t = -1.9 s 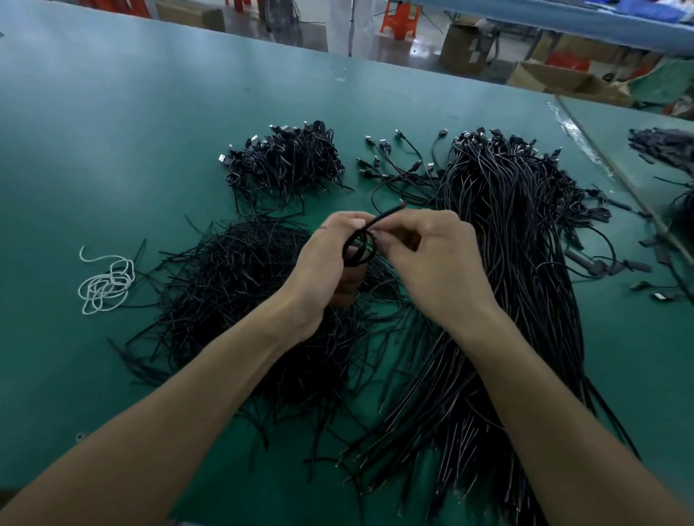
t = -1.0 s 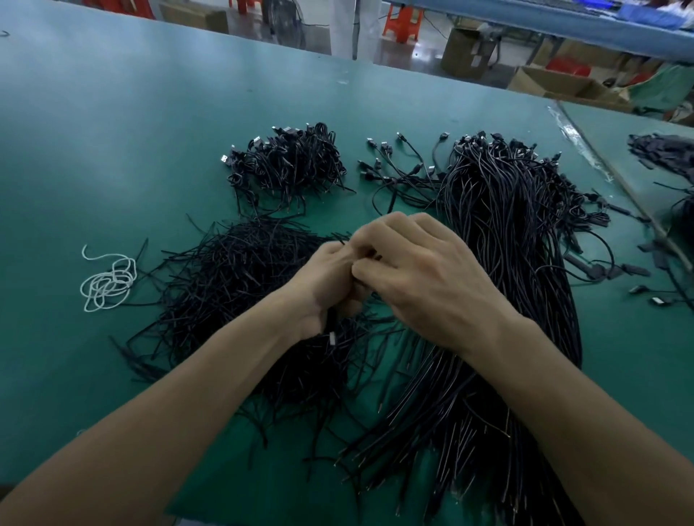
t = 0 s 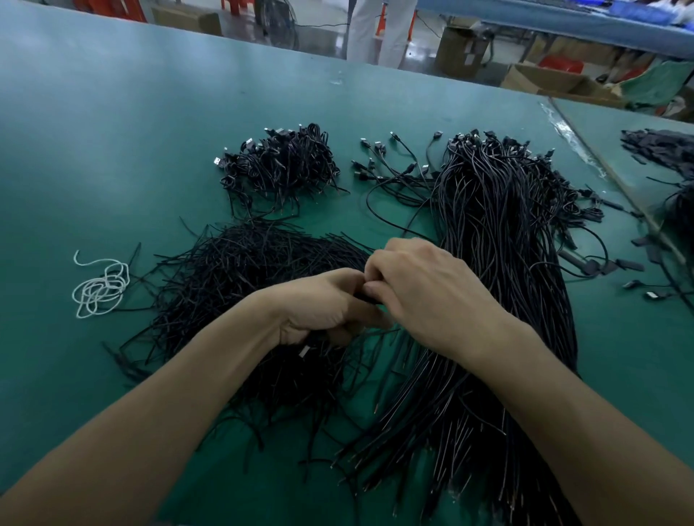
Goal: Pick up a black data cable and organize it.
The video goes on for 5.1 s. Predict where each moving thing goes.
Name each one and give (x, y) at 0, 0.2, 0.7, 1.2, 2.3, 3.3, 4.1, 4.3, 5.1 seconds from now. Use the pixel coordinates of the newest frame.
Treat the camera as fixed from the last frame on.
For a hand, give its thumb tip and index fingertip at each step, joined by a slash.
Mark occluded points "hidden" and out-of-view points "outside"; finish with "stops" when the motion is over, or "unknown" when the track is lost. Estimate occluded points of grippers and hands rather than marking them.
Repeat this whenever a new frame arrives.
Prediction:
black USB data cable: (361, 297) (348, 292) (379, 233) (381, 270) (364, 236) (271, 108) hidden hidden hidden
black USB data cable: hidden hidden hidden hidden hidden (428, 240) (421, 244) (410, 237) (409, 205)
left hand: (382, 320)/(375, 314) (370, 275)/(388, 278) (379, 242)/(367, 234) (384, 251)/(358, 243) (355, 242)/(378, 268) (286, 118)/(280, 128) (402, 266)/(421, 236) (408, 222)/(404, 226) (398, 190)/(376, 205)
right hand: (358, 274)/(366, 279) (372, 255)/(374, 264) (381, 237)/(379, 248) (379, 237)/(376, 253) (365, 236)/(364, 248) (438, 249)/(432, 253) (416, 244)/(414, 262) (408, 253)/(416, 273) (412, 263)/(423, 188)

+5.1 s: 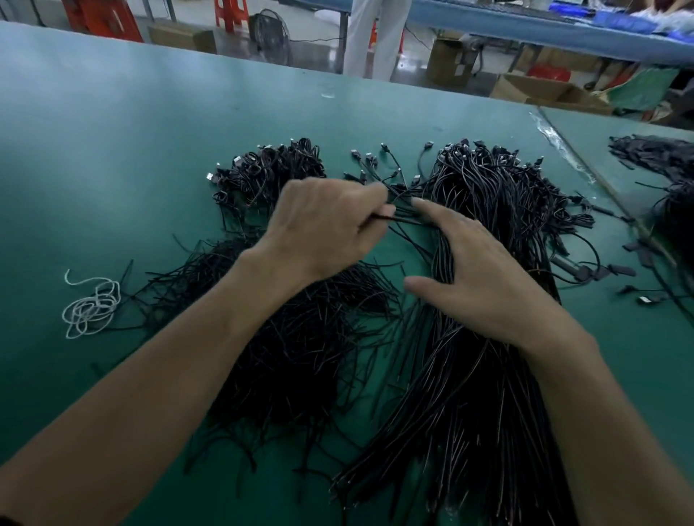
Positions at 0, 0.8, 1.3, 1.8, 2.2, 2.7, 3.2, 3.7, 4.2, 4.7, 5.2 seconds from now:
black USB data cable: (396, 219) (363, 246) (341, 253) (337, 272) (306, 248) (297, 247) (332, 273) (301, 293) (347, 247) (324, 262) (308, 240)
left hand: (385, 205)/(363, 219) (359, 247)/(320, 266) (351, 204)/(376, 257) (359, 232)/(355, 293) (291, 166)/(335, 178) (320, 167)/(324, 212) (352, 227)/(354, 292) (345, 247)/(307, 289) (341, 219)/(329, 273) (324, 226)/(338, 267) (302, 214)/(309, 259)
right hand: (400, 276)/(410, 201) (386, 250)/(380, 261) (367, 259)/(370, 288) (361, 234)/(367, 248) (322, 271)/(334, 295) (345, 232)/(336, 252) (344, 258)/(354, 267) (342, 275)/(352, 273) (352, 243)/(365, 243) (351, 228)/(351, 246) (364, 290)/(365, 288)

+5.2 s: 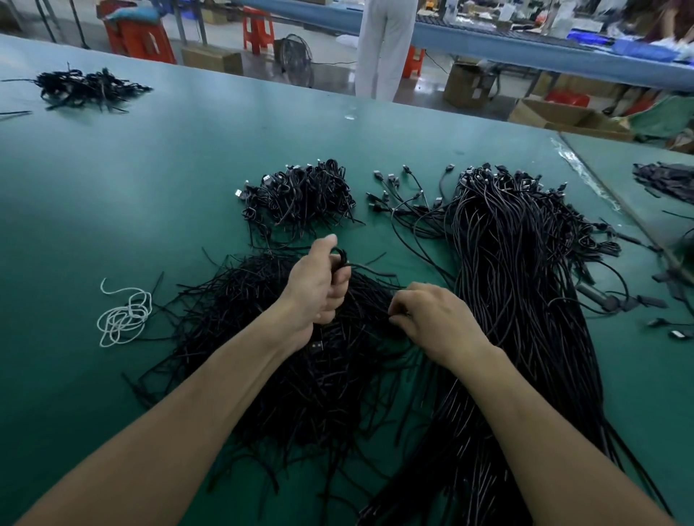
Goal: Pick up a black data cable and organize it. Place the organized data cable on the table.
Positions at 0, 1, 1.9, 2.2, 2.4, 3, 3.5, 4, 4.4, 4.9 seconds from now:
black USB data cable: (338, 261) (358, 255) (367, 298) (364, 305) (373, 315) (371, 316) (397, 242) (383, 274) (386, 263) (370, 272)
left hand: (333, 235)/(340, 281) (338, 212)/(391, 241) (376, 290)/(369, 305) (399, 283)/(384, 306) (391, 349)/(384, 329) (388, 313)/(379, 307) (395, 255)/(382, 245) (367, 229)/(391, 250) (399, 282)/(372, 279) (357, 232)/(366, 258)
right hand: (389, 313)/(389, 310) (368, 269)/(368, 268) (380, 298)/(366, 287) (376, 274)/(378, 282) (367, 293)/(360, 280) (380, 283)/(374, 286) (399, 244)/(397, 249) (382, 267)/(377, 284) (389, 260)/(390, 264) (376, 272)/(376, 285)

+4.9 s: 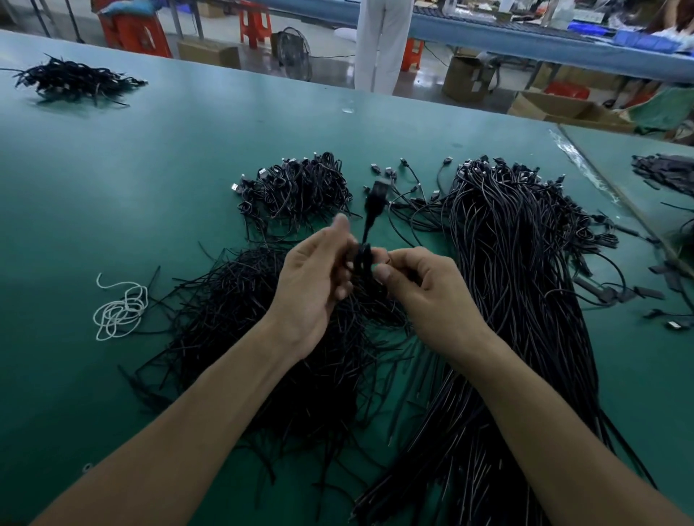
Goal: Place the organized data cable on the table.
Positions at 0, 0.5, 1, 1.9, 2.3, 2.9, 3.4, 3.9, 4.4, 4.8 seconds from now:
black USB data cable: (364, 264) (378, 251) (356, 242) (310, 191) hidden hidden hidden hidden hidden hidden
black USB data cable: hidden hidden hidden (436, 260) (388, 225) (402, 254) (376, 278) (378, 280) (371, 257) (341, 266)
left hand: (351, 222)/(360, 249) (391, 269)/(373, 273) (369, 269)/(363, 244) (314, 199)/(313, 172) (333, 200)/(347, 208) (398, 245)/(373, 260) (374, 210)/(424, 226) (402, 243)/(403, 290) (379, 234)/(399, 257) (373, 215)/(368, 250)
right hand: (371, 264)/(371, 276) (384, 255)/(380, 258) (385, 273)/(383, 283) (445, 254)/(432, 256) (435, 240)/(434, 264) (417, 259)/(408, 282) (388, 278)/(400, 314) (410, 234)/(406, 252) (380, 276)/(384, 296) (391, 241)/(383, 251)

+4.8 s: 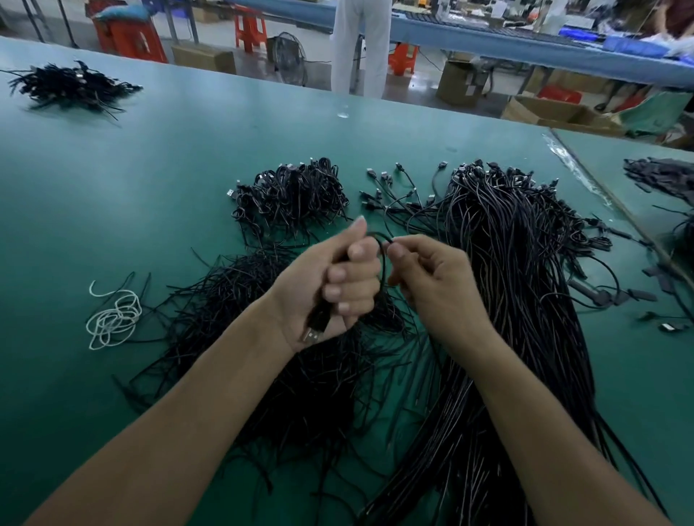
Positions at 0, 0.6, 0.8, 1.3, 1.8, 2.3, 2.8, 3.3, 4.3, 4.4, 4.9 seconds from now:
black USB data cable: (338, 271) (370, 291) (358, 304) (369, 305) (332, 272) (355, 272) (362, 257) (364, 266) (372, 318) (371, 316) (387, 251)
left hand: (371, 220)/(365, 256) (384, 255)/(389, 307) (396, 260)/(368, 305) (380, 260)/(414, 303) (330, 233)/(334, 281) (352, 239)/(368, 294) (339, 215)/(392, 232) (353, 226)/(358, 296) (413, 355)/(393, 343) (411, 355)/(392, 340) (395, 269)/(394, 242)
right hand: (389, 246)/(381, 256) (392, 270)/(397, 266) (391, 279)/(396, 279) (371, 275)/(377, 277) (387, 345)/(381, 339) (415, 255)/(416, 252) (376, 270)/(385, 273) (378, 296)/(376, 290) (367, 303)/(367, 304) (368, 304)/(364, 298) (399, 247)/(398, 256)

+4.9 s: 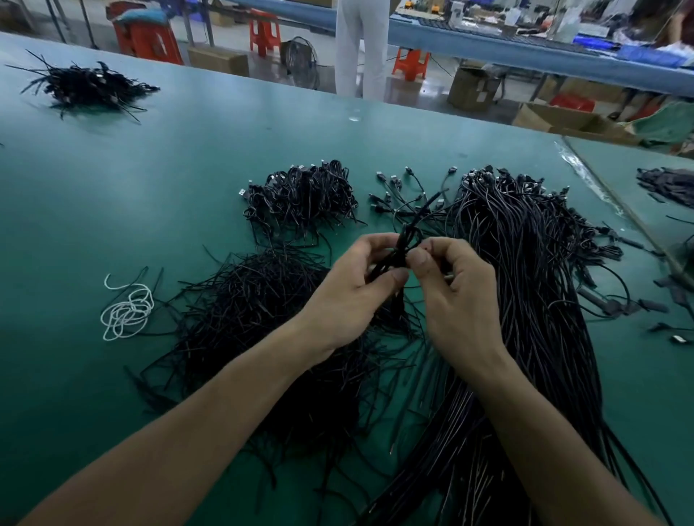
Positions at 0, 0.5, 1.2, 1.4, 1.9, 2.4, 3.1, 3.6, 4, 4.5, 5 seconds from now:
black USB data cable: (397, 253) (379, 270) (400, 248) (384, 263) (386, 293) (396, 257) (378, 258) (291, 178) (292, 174) hidden hidden
black USB data cable: hidden hidden hidden hidden hidden hidden hidden hidden (453, 287) (381, 223) (395, 242)
left hand: (404, 271)/(404, 244) (369, 256)/(401, 238) (391, 269)/(413, 277) (367, 222)/(419, 274) (415, 280)/(413, 274) (370, 249)/(399, 278) (388, 288)/(384, 261) (296, 191)/(285, 160) (319, 192)/(317, 166) (332, 188)/(346, 203) (402, 231)/(378, 243)
right hand: (409, 249)/(408, 257) (386, 276)/(379, 292) (411, 250)/(410, 249) (389, 270)/(389, 277) (405, 264)/(399, 271) (393, 265)/(392, 266) (390, 278)/(384, 287) (462, 311)/(468, 316) (465, 293)/(454, 297) (419, 230)/(416, 260) (399, 250)/(394, 244)

